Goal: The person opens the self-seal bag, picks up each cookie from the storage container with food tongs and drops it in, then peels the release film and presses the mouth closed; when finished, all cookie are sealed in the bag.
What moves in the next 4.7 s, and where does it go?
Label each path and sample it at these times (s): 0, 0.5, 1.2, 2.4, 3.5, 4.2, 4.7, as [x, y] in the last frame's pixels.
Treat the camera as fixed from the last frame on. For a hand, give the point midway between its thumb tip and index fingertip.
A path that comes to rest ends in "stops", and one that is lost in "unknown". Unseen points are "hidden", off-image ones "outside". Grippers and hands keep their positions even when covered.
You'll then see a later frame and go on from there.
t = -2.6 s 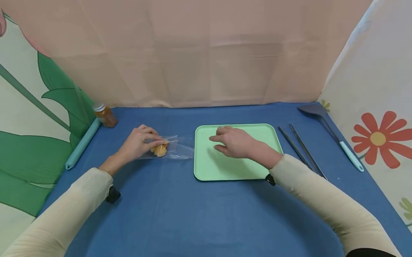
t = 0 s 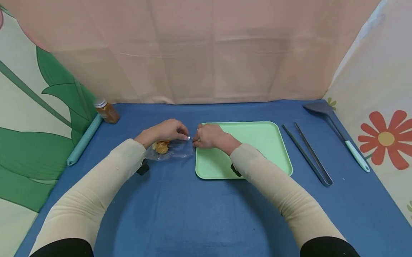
left hand: [186, 138] [185, 136] [183, 139] [181, 135] stops
right hand: [190, 144] [190, 144] [190, 143] [186, 134] stops

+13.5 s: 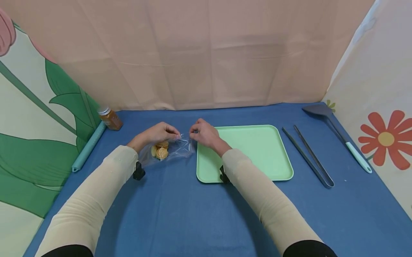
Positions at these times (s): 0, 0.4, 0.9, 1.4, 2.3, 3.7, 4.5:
right hand: [187, 135] [187, 134] [187, 134] [188, 134] [191, 133] [190, 135] [199, 144]

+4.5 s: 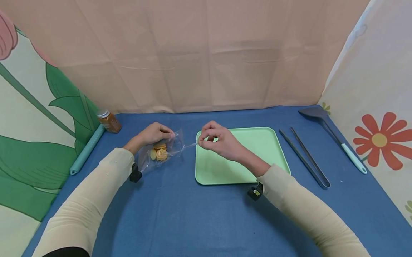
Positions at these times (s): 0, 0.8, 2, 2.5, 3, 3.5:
thin clear release film strip: [190, 146] [214, 150] [298, 153] [290, 152] [291, 151] hidden
right hand: [198, 145] [225, 150] [297, 137] [284, 134] [283, 134] [278, 124]

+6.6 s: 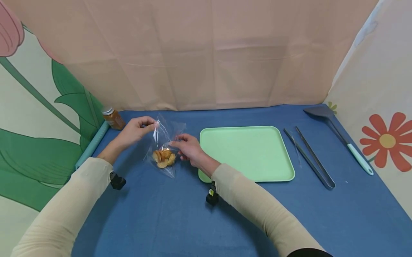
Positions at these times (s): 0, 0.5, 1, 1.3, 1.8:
clear self-seal bag of cookies: [165, 148] [165, 143] [164, 128] [171, 122] [191, 112]
left hand: [156, 126] [148, 122] [140, 113] [142, 104] [156, 96]
right hand: [168, 140] [171, 134] [175, 123] [184, 109] [211, 97]

